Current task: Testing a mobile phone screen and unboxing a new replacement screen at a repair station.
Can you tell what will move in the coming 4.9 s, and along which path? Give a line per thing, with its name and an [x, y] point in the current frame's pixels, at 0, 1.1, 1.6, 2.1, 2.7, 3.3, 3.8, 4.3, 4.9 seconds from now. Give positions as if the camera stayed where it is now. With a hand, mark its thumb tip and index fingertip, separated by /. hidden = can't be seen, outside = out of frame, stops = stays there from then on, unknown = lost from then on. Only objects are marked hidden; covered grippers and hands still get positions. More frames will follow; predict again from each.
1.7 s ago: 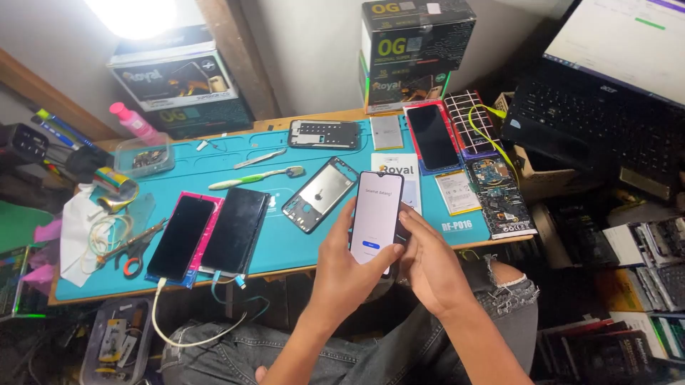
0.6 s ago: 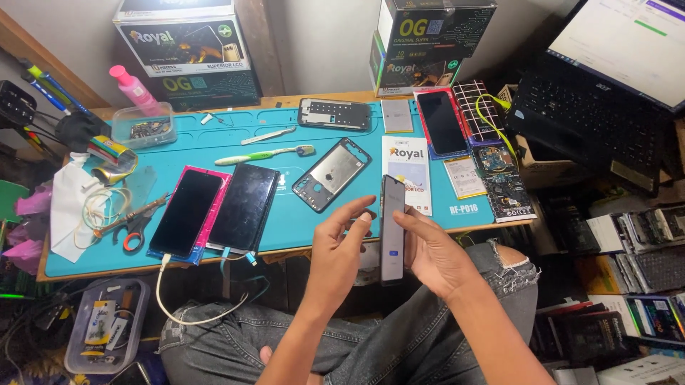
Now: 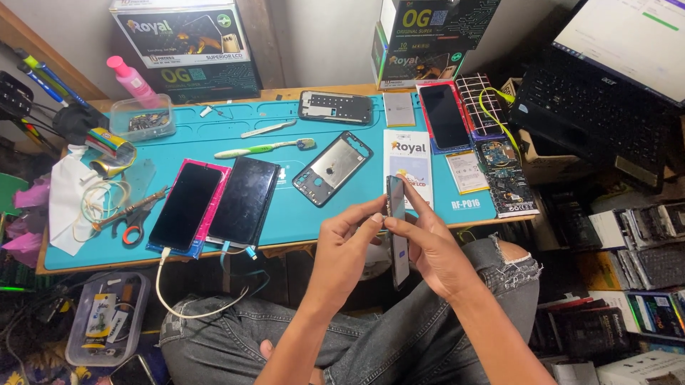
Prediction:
left hand: [381, 215]/[388, 191] [384, 216]/[385, 196] [383, 216]/[383, 198] [384, 217]/[383, 199] [385, 215]/[383, 197] [382, 215]/[383, 198] stops
right hand: [386, 216]/[400, 167] [381, 237]/[409, 161] [380, 240]/[408, 161] [380, 240]/[406, 162] [379, 240]/[404, 161] [380, 237]/[406, 159] [377, 239]/[400, 161] stops

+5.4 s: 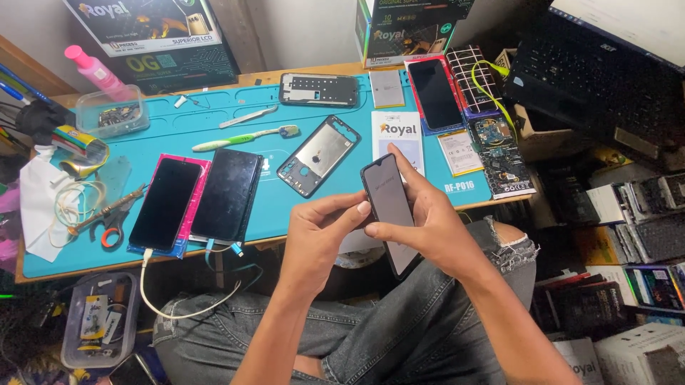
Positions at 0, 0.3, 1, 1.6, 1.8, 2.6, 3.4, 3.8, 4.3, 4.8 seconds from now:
smartphone with exposed back: [391, 215] [391, 215] [402, 223] [392, 224] [392, 227] [394, 221] [398, 224] [399, 224] [397, 223] [390, 209]
left hand: [367, 209]/[366, 191] [368, 208]/[366, 190] [381, 208]/[383, 182] [357, 191]/[361, 191] [358, 192]/[363, 192] [356, 187]/[361, 189] [368, 199]/[379, 144] [367, 193]/[381, 148] [366, 194]/[378, 147] [358, 179]/[368, 133]
right hand: [367, 233]/[388, 146] [366, 232]/[387, 144] [399, 212]/[367, 182] [415, 186]/[380, 202] [406, 194]/[369, 202] [413, 192]/[373, 198] [413, 195]/[380, 209] [414, 197]/[376, 193] [413, 195]/[374, 192] [403, 181]/[362, 188]

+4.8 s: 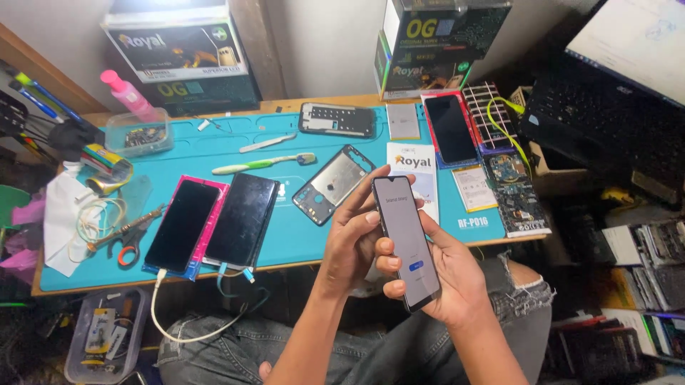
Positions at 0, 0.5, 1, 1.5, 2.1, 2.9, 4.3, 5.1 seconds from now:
smartphone with exposed back: [407, 243] [398, 195] [417, 196] [420, 198] [420, 197] [408, 190] [421, 197] [424, 196]
left hand: [378, 213]/[388, 167] [374, 163]/[375, 124] [400, 164]/[398, 126] [405, 164]/[400, 127] [407, 167]/[399, 125] [388, 174]/[392, 149] [405, 183]/[398, 127] [408, 187]/[401, 130]
right hand: [420, 214]/[379, 219] [407, 169]/[367, 169] [426, 169]/[389, 169] [429, 171]/[391, 168] [427, 171]/[392, 172] [434, 170]/[389, 169] [429, 171]/[403, 180] [431, 173]/[410, 177]

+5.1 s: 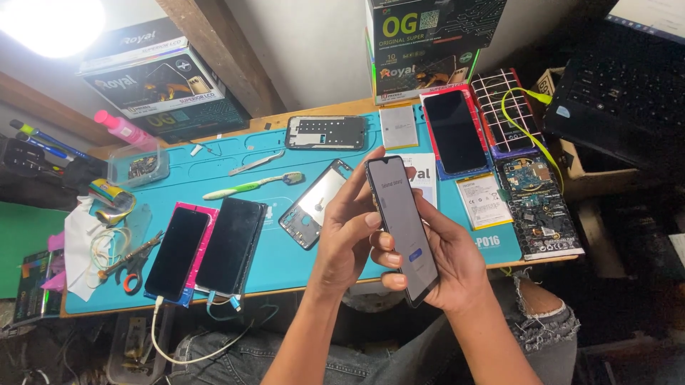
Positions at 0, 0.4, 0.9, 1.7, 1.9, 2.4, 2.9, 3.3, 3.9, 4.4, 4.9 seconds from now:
smartphone with exposed back: [404, 229] [405, 229] [419, 214] [449, 183] [454, 188] [504, 245] [408, 307] [371, 315] [357, 314] [370, 310] [383, 305]
left hand: [378, 224]/[378, 151] [381, 221]/[380, 151] [360, 218]/[365, 161] [481, 365]/[465, 326] [477, 378]/[467, 351] [341, 329]/[351, 322] [354, 310]/[367, 287] [367, 353]/[355, 292] [339, 322]/[325, 280] [366, 300]/[368, 294] [363, 301]/[362, 287]
right hand: [417, 197]/[385, 208] [418, 197]/[384, 213] [436, 184]/[397, 201] [468, 177]/[436, 158] [477, 181]/[438, 170] [541, 242]/[495, 216] [441, 292]/[409, 274] [383, 310]/[378, 272] [375, 312]/[376, 273] [382, 314]/[384, 271] [394, 306]/[389, 269]

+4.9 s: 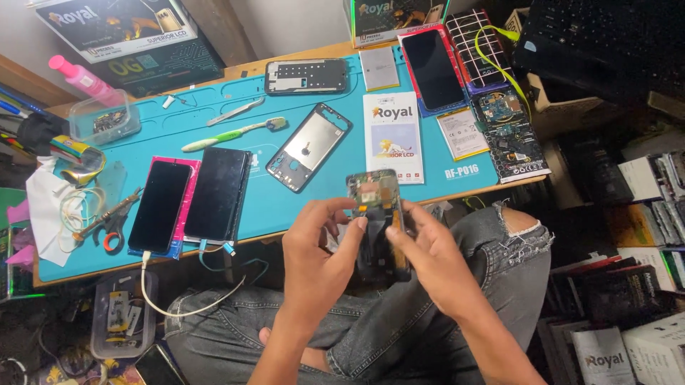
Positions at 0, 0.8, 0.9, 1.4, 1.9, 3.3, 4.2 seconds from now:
smartphone with exposed back: [378, 227] [397, 136] [395, 136] [387, 135] stops
gray phone housing with camera cutouts: [309, 148] [309, 148] [309, 148] [307, 144] [327, 169] [344, 187] [343, 192]
left hand: [360, 220]/[358, 209] [303, 192]/[280, 161] [300, 188]/[275, 151] [291, 182]/[271, 143] [277, 179]/[266, 152] [313, 197]/[311, 165] [329, 188]/[327, 174]
right hand: [388, 227]/[380, 199] [402, 134]/[419, 111] [396, 137]/[418, 112] [373, 162]/[403, 124] [365, 146]/[389, 118] [343, 198]/[353, 167] [334, 206]/[347, 175]

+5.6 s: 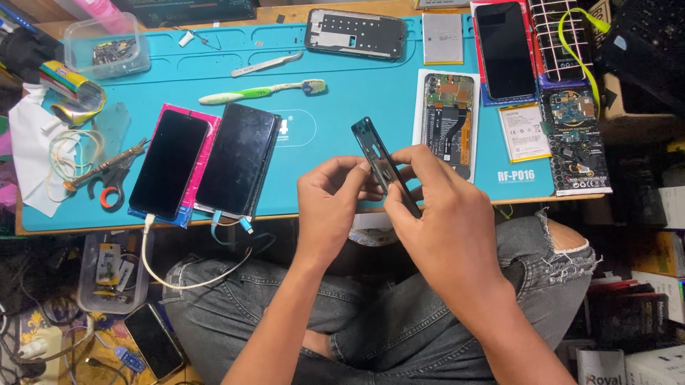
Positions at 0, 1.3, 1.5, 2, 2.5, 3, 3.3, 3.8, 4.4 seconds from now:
gray phone housing with camera cutouts: [385, 176] [403, 179] [403, 177] [386, 165] [371, 152] stops
left hand: [366, 163]/[376, 171] [365, 162]/[371, 169] [365, 165]/[374, 166] [362, 169]/[364, 154] [348, 153]/[343, 135] [326, 175]/[329, 171] [343, 218]/[334, 201] [338, 218]/[331, 202] [319, 221]/[326, 209]
right hand: [397, 188]/[394, 167] [398, 184]/[426, 115] [399, 183]/[427, 113] [403, 172]/[435, 121] [480, 136]/[484, 121] [491, 130]/[479, 127] [497, 136]/[488, 134] [504, 143]/[484, 139] [507, 145]/[488, 140]

